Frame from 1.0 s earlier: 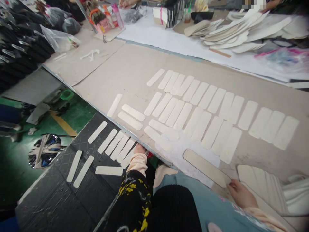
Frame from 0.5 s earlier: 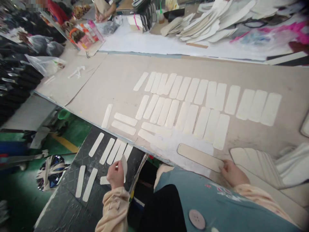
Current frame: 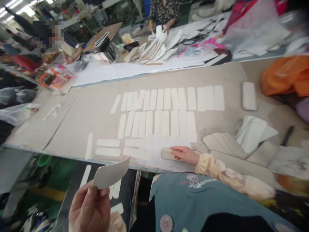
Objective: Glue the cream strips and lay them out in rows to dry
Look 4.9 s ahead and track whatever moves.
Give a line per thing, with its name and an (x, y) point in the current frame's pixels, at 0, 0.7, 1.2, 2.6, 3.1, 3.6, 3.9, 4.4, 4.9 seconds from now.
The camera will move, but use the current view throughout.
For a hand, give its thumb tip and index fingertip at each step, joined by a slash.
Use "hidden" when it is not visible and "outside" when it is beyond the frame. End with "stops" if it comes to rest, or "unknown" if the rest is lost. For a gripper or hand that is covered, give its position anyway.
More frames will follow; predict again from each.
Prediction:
cream strip: (112, 174) (176, 153) (182, 154) (180, 154) stops
dark-edged beige panel: (173, 154) (183, 149) (181, 155) (180, 155) stops
left hand: (95, 187)/(94, 186) (157, 150)/(153, 149) (167, 155)/(164, 157) (163, 156)/(163, 157) stops
right hand: (172, 153)/(170, 150) (196, 154)/(194, 150) (201, 156)/(204, 155) (200, 156)/(202, 154) (200, 156)/(202, 155) (200, 155)/(202, 155) (200, 155)/(202, 155) (199, 155)/(201, 154) (195, 151)/(195, 151)

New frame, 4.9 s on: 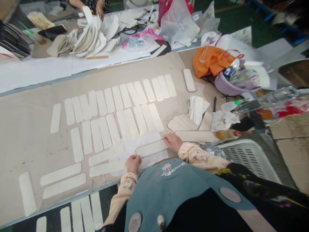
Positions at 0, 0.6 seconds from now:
right hand: (164, 140)/(164, 139) (161, 156)/(155, 144)

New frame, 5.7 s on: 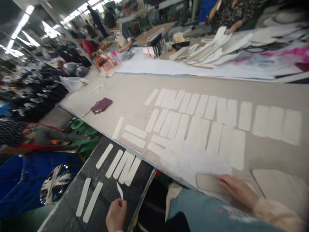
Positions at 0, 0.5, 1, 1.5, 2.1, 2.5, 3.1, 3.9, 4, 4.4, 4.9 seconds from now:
cream strip: (120, 191) (177, 183) (254, 195) (222, 182) (223, 185) (222, 185) (223, 186) (222, 185) (221, 185) (220, 185) (218, 185)
dark-edged beige panel: (215, 184) (219, 188) (243, 194) (222, 191) (223, 187) (222, 188) (223, 188) (221, 188) (221, 187) (220, 187) (218, 187)
left hand: (123, 204)/(124, 207) (180, 207)/(167, 212) (240, 201)/(227, 204) (200, 179)/(197, 182) (198, 183)/(198, 186) (198, 183)/(197, 184) (200, 180)/(198, 185) (200, 180)/(197, 185) stops
right hand: (221, 184)/(215, 181) (205, 165)/(198, 159) (240, 164)/(230, 163) (255, 189)/(251, 191) (255, 190)/(253, 193) (254, 191)/(252, 193) (255, 190)/(253, 190) (256, 191)/(253, 193) (255, 190)/(253, 193) (253, 189)/(252, 192) (238, 189)/(237, 181)

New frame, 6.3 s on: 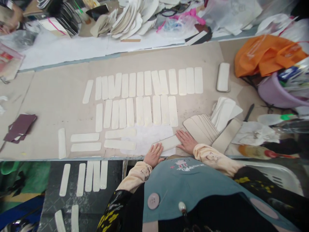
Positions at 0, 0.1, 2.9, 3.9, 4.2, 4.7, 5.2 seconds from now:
dark-edged beige panel: hidden hidden (200, 136) (158, 146) stops
cream strip: (104, 175) (104, 175) (104, 175) (104, 175) (102, 177) (101, 179) (101, 181)
left hand: (164, 159)/(163, 147) (162, 159)/(161, 148) (150, 136)/(151, 135) (107, 175)/(108, 176) (103, 161)/(107, 162) unknown

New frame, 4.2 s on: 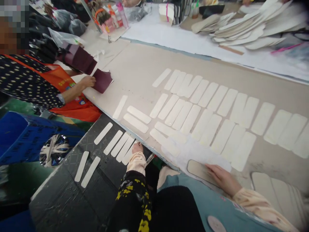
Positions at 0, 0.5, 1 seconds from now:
right hand: (210, 172)/(205, 167) (215, 178)/(211, 172) (215, 173)/(210, 168)

